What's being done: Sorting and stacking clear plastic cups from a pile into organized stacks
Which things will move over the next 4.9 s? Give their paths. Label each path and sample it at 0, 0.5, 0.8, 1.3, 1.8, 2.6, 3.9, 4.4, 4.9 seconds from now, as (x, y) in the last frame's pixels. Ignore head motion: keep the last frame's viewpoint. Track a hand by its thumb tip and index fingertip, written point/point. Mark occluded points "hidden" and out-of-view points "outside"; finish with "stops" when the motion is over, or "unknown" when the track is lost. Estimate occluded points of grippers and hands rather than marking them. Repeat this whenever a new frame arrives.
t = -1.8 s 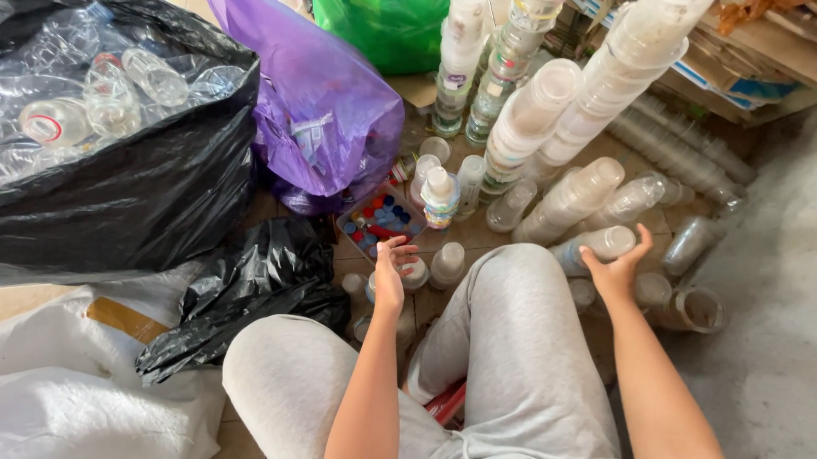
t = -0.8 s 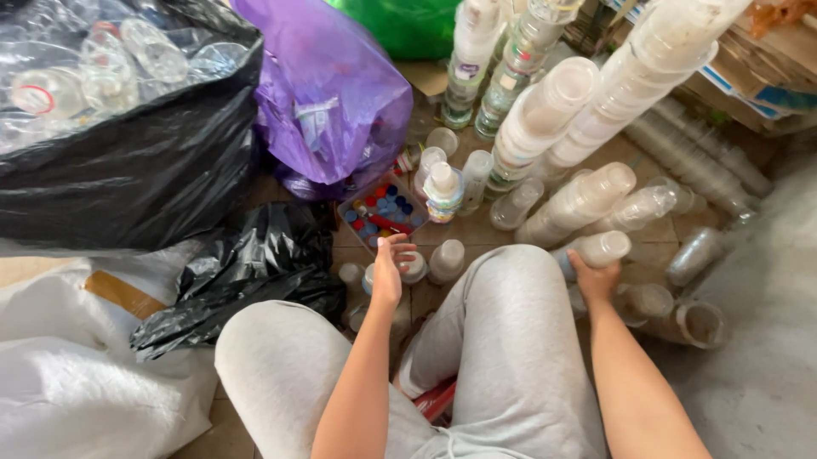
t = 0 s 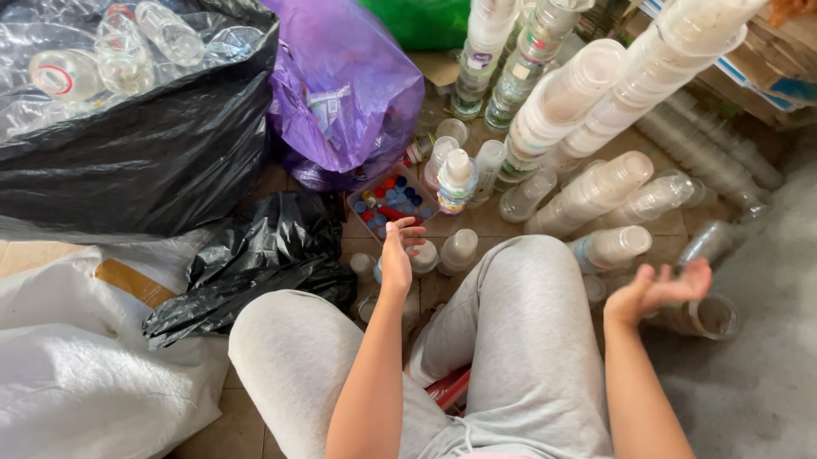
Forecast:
stack of clear plastic cups with printed rims: (457, 251) (457, 251) (457, 251) (460, 256) (474, 263) (484, 253) (422, 226) stops
left hand: (387, 224)/(415, 218) (388, 228)/(393, 222) (381, 235)/(386, 226) (381, 233)/(384, 224) (370, 236)/(373, 229) (474, 255)/(420, 241) (458, 239)/(393, 210) (482, 256)/(420, 211) (477, 253)/(394, 213)
right hand: (646, 262)/(706, 264) (445, 258)/(454, 218) (455, 206)/(468, 222) (442, 242)/(453, 254) (457, 255)/(456, 260) (496, 235)/(470, 202) (464, 275)/(477, 229) (449, 285)/(480, 237) (462, 264)/(475, 240)

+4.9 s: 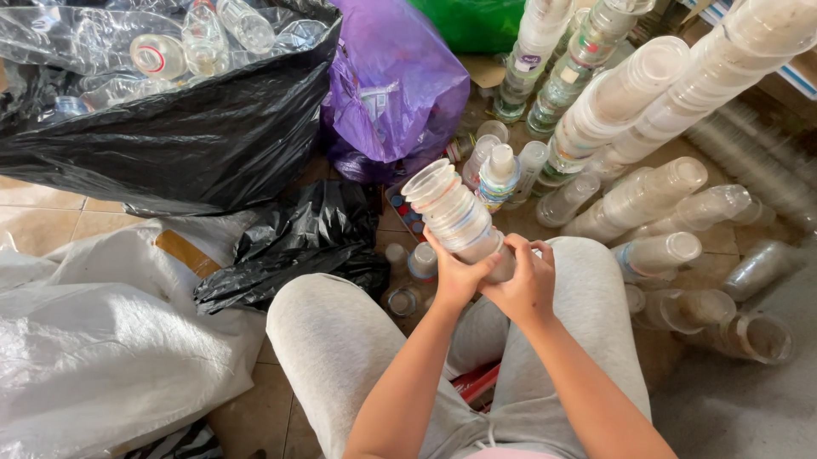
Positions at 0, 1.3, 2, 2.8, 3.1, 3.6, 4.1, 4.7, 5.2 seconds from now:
stack of clear plastic cups with printed rims: (457, 222) (455, 228) (454, 229) (408, 212) (406, 212) (417, 210) (420, 210) (436, 212) (455, 211)
clear plastic cup: hidden (499, 275) (493, 279) (556, 279) (723, 274) (696, 238) (663, 242) (675, 249) (675, 249)
left hand: (504, 256)/(425, 213) (495, 263)/(446, 211) (495, 265)/(445, 206) (439, 241)/(414, 196) (436, 239)/(398, 194) (456, 233)/(395, 198) (459, 237)/(397, 197) (465, 230)/(400, 197) (470, 233)/(427, 208)
right hand: (489, 266)/(503, 243) (487, 254)/(474, 237) (487, 259)/(474, 231) (579, 242)/(555, 243) (750, 253)/(740, 238) (653, 228)/(654, 230) (624, 237)/(618, 236) (615, 237)/(600, 223) (467, 258)/(483, 219)

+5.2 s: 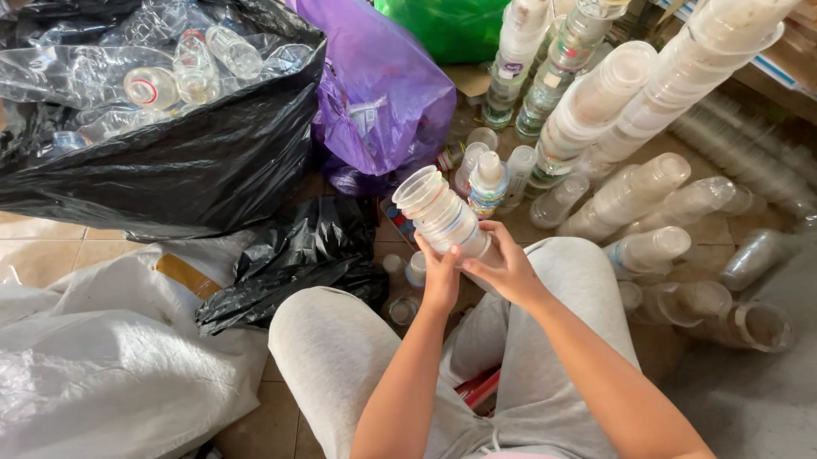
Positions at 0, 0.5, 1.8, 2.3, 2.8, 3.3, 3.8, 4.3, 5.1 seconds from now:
stack of clear plastic cups with printed rims: (446, 221) (444, 231) (401, 224) (423, 224) (442, 225) (446, 232) (354, 228) (388, 225) (386, 227)
clear plastic cup: (483, 252) (490, 252) (654, 244) (653, 239) (653, 239) (653, 239) (653, 239) (653, 239) hidden
clear plastic cup with faint red print: hidden hidden hidden hidden (482, 248) (488, 250) (556, 262) (730, 232) (663, 242)
left hand: (461, 241)/(419, 219) (475, 251)/(408, 223) (400, 227)/(381, 215) (423, 228)/(401, 212) (458, 228)/(427, 219) (469, 232)/(423, 225) (364, 213)/(327, 226) (394, 223)/(373, 216) (389, 224)/(372, 219)
right hand: (459, 266)/(473, 227) (473, 276)/(485, 239) (626, 243)/(641, 229) (636, 214)/(663, 199) (465, 255)/(475, 229) (474, 264)/(481, 238) (542, 262)/(541, 237) (747, 237)/(759, 217) (640, 228)/(673, 208)

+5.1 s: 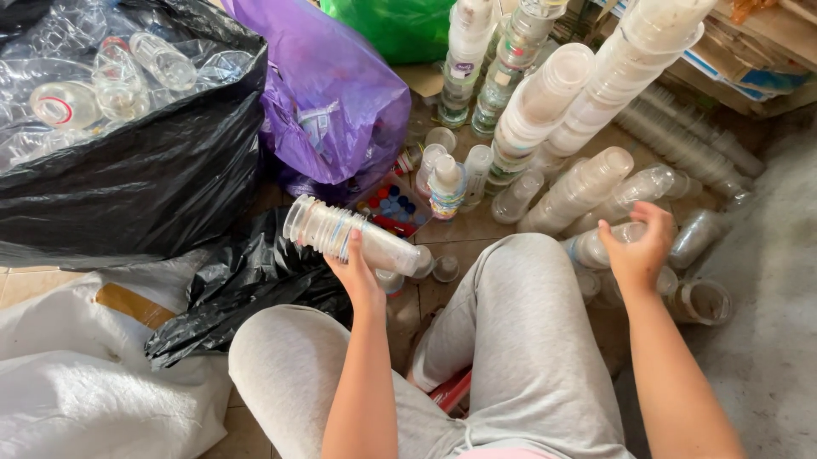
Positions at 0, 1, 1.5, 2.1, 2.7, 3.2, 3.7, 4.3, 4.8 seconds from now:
stack of clear plastic cups with printed rims: (351, 238) (353, 237) (355, 238) (355, 236) (357, 236) (356, 236) (355, 233) (318, 240) (311, 240)
clear plastic cup with faint red print: (627, 238) (629, 238) (637, 235) (655, 230) (620, 199) (446, 175) (457, 174) (560, 183) (619, 206)
left hand: (353, 237)/(336, 231) (354, 234)/(336, 229) (354, 235)/(338, 230) (356, 234)/(338, 229) (357, 234)/(341, 230) (352, 222)/(336, 232) (353, 220)/(341, 229) (307, 238)/(304, 240) (303, 235)/(298, 239)
right hand: (605, 225)/(635, 205) (599, 247)/(631, 231) (607, 241)/(635, 239) (624, 235)/(654, 217) (595, 214)/(665, 178) (441, 194)/(447, 151) (451, 188)/(468, 148) (559, 189)/(598, 166) (613, 214)/(667, 201)

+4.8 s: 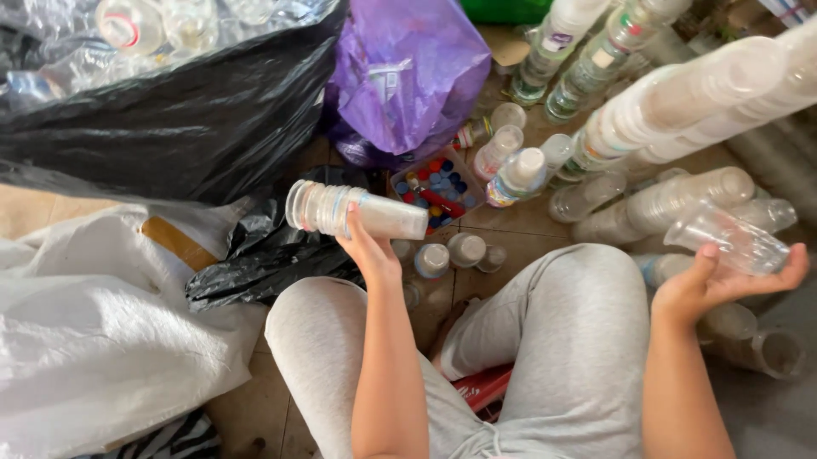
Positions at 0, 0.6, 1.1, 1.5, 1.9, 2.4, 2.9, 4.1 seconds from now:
clear plastic cup with faint red print: (728, 240) (693, 273) (541, 269) outside (689, 230) (666, 235) (669, 240) (696, 236)
left hand: (351, 208)/(342, 208) (369, 195)/(349, 210) (373, 191)/(344, 209) (369, 195)/(339, 212) (359, 201)/(330, 220) (360, 204)/(327, 222) (362, 207)/(328, 221) (372, 216)/(352, 220)
right hand: (714, 247)/(798, 248) (680, 284)/(743, 280) (527, 276)/(571, 246) outside (667, 232)/(708, 217) (634, 232)/(661, 230) (635, 238)/(654, 236) (667, 233)/(686, 223)

